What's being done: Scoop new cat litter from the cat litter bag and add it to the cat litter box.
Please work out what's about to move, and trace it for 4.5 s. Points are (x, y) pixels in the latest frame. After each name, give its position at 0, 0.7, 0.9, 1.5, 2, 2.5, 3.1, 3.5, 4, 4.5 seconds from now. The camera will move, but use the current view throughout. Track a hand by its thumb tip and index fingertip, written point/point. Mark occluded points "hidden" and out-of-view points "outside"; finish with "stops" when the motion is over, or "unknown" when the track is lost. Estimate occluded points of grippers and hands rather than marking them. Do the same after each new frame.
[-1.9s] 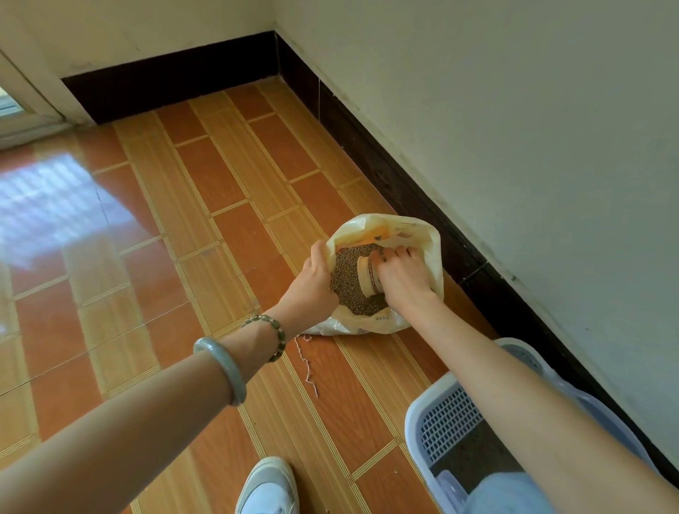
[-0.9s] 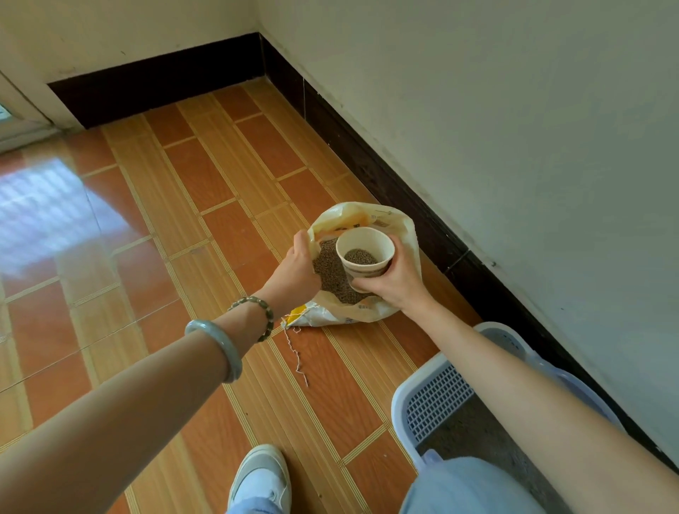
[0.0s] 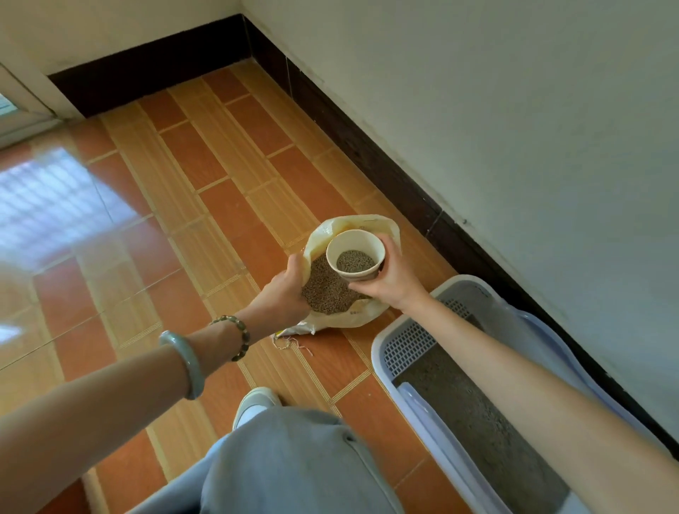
cream plastic cat litter bag: (337, 278) (344, 292) (353, 292) (372, 298) (379, 296) (379, 296) (379, 296) (379, 296) (351, 281) (339, 282)
paper cup: (355, 258) (369, 259) (405, 270) (523, 379) (517, 392) (518, 409) (535, 418) (470, 319) (357, 281) (356, 283)
left hand: (295, 300)/(306, 265) (303, 268)/(308, 233) (302, 263)/(312, 231) (350, 235)/(343, 227) (369, 242)/(375, 225) (384, 233)/(375, 239) (400, 220)/(394, 224) (387, 244)/(397, 221) (331, 253)/(323, 250) (326, 250)/(313, 256)
right hand: (347, 286)/(362, 239) (357, 293)/(377, 239) (390, 303)/(412, 249) (508, 405)/(532, 363) (513, 424)/(530, 370) (527, 434)/(521, 374) (555, 442)/(545, 388) (456, 348)/(477, 296) (364, 288)/(361, 258) (361, 289)/(364, 262)

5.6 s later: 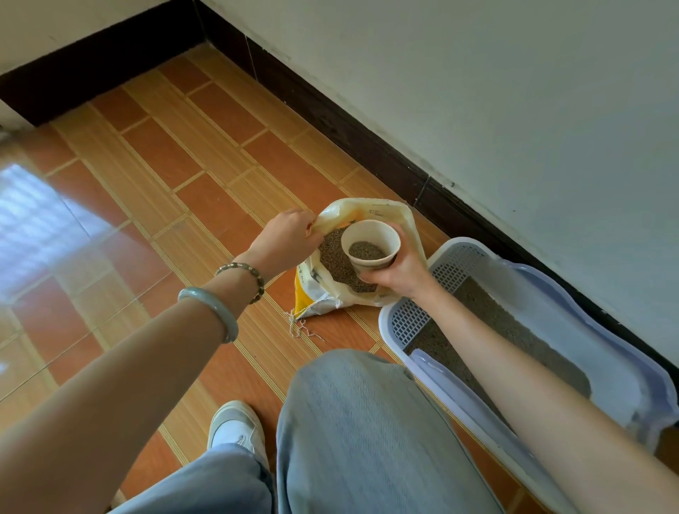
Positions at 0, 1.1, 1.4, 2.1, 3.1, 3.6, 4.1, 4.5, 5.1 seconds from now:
cream plastic cat litter bag: (355, 256) (387, 263) (386, 263) (387, 265) (371, 261) (364, 257) (366, 255) (361, 254) (300, 206)
paper cup: (370, 247) (504, 352) (512, 343) (558, 417) (433, 269) (351, 257) (355, 249) stops
left hand: (319, 226)/(310, 234) (382, 220)/(371, 195) (382, 217)/(371, 195) (379, 212)/(370, 197) (372, 211)/(370, 198) (330, 225)/(327, 203) (332, 259)/(308, 269) (310, 251)/(312, 274) (242, 192)/(247, 205)
right hand: (357, 274)/(374, 225) (502, 377)/(510, 324) (512, 368)/(523, 321) (570, 437)/(557, 381) (422, 297)/(443, 246) (355, 284)/(366, 239) (410, 245)/(435, 224) (406, 234)/(413, 243) (364, 192)/(367, 201)

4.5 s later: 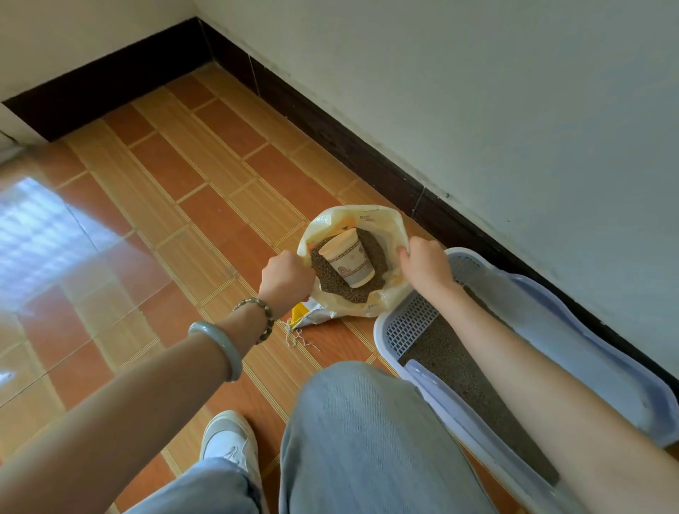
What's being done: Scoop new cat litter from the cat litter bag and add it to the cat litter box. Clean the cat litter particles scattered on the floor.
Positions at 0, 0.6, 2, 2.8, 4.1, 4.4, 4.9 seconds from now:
cream plastic cat litter bag: (351, 263) (302, 228) (165, 75) (166, 96) stops
left hand: (304, 261)/(306, 284) (239, 203)/(242, 215) (101, 43)/(103, 61) (137, 125)/(122, 120) (268, 298)/(265, 285) (270, 322)/(269, 309) (257, 350)/(255, 337)
right hand: (400, 244)/(407, 253) (357, 203)/(361, 212) (182, 47)/(193, 44) (199, 106)/(197, 90) (348, 287)/(343, 280) (317, 400)/(311, 390) (326, 425)/(325, 424)

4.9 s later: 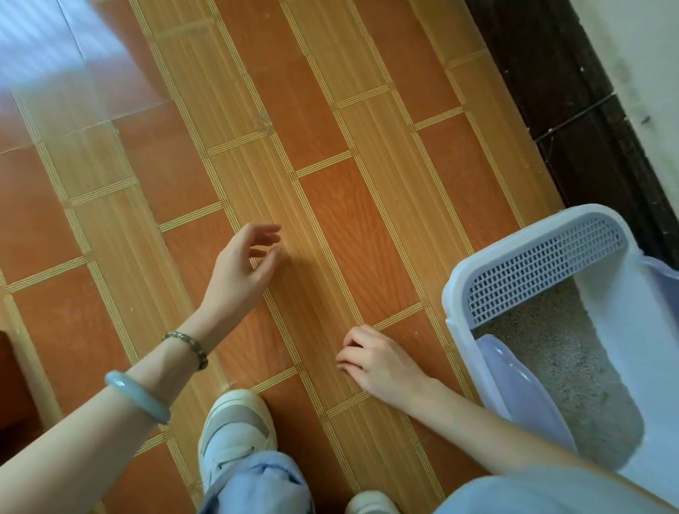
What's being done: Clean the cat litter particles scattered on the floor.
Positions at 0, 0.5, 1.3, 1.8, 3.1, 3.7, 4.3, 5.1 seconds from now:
left hand: (279, 245)/(281, 228) (307, 263)/(332, 278) (359, 229)/(393, 242) (364, 136)/(401, 139) (389, 191)/(423, 192) (422, 182)/(456, 187) (449, 171)/(489, 176) (442, 171)/(478, 175)
right hand: (339, 366)/(337, 364) (302, 288)/(304, 286) (369, 247)/(370, 240) (554, 188)/(544, 177) (448, 209)/(446, 215) (432, 205)/(431, 206) (550, 158)/(546, 151) (540, 160)/(535, 168)

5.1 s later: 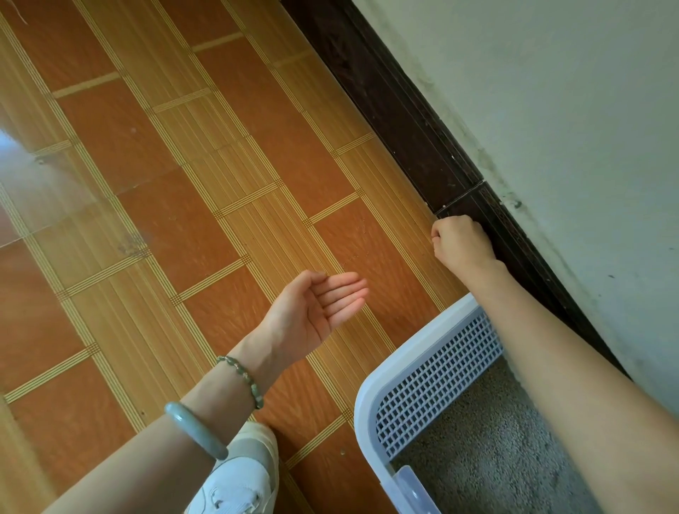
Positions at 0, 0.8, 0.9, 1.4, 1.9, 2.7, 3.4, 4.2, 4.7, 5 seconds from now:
left hand: (333, 278)/(367, 283) (347, 285)/(378, 292) (352, 281)/(382, 291) (349, 280)/(385, 285) (353, 290)/(389, 295) (362, 282)/(393, 284) (367, 278)/(396, 281) (375, 281)/(412, 285) (374, 290)/(406, 293) (372, 289)/(404, 293)
right hand: (441, 236)/(439, 243) (350, 304)/(351, 307) (352, 310)/(356, 311) (432, 293)/(436, 301) (456, 328)/(458, 339) (455, 245)/(451, 250) (444, 241)/(444, 244) (448, 272)/(444, 264) (491, 277)/(486, 288) (481, 280)/(474, 283)

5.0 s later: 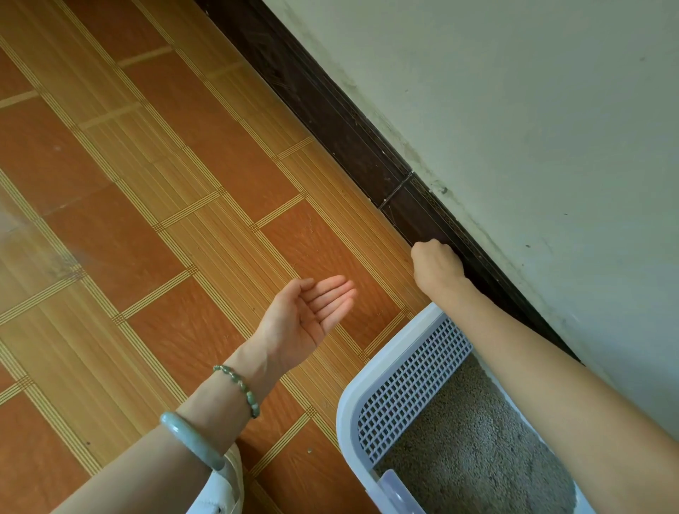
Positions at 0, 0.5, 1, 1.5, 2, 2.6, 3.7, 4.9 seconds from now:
left hand: (319, 284)/(350, 284) (321, 283)/(350, 283) (318, 283)/(347, 283) (313, 282)/(343, 281) (309, 278)/(329, 282) (263, 262)/(301, 252) unknown
right hand: (426, 265)/(420, 269) (425, 262)/(418, 267) (421, 266)/(418, 268) (401, 257)/(407, 264) (303, 290)/(304, 293) (314, 237)/(298, 246) unknown

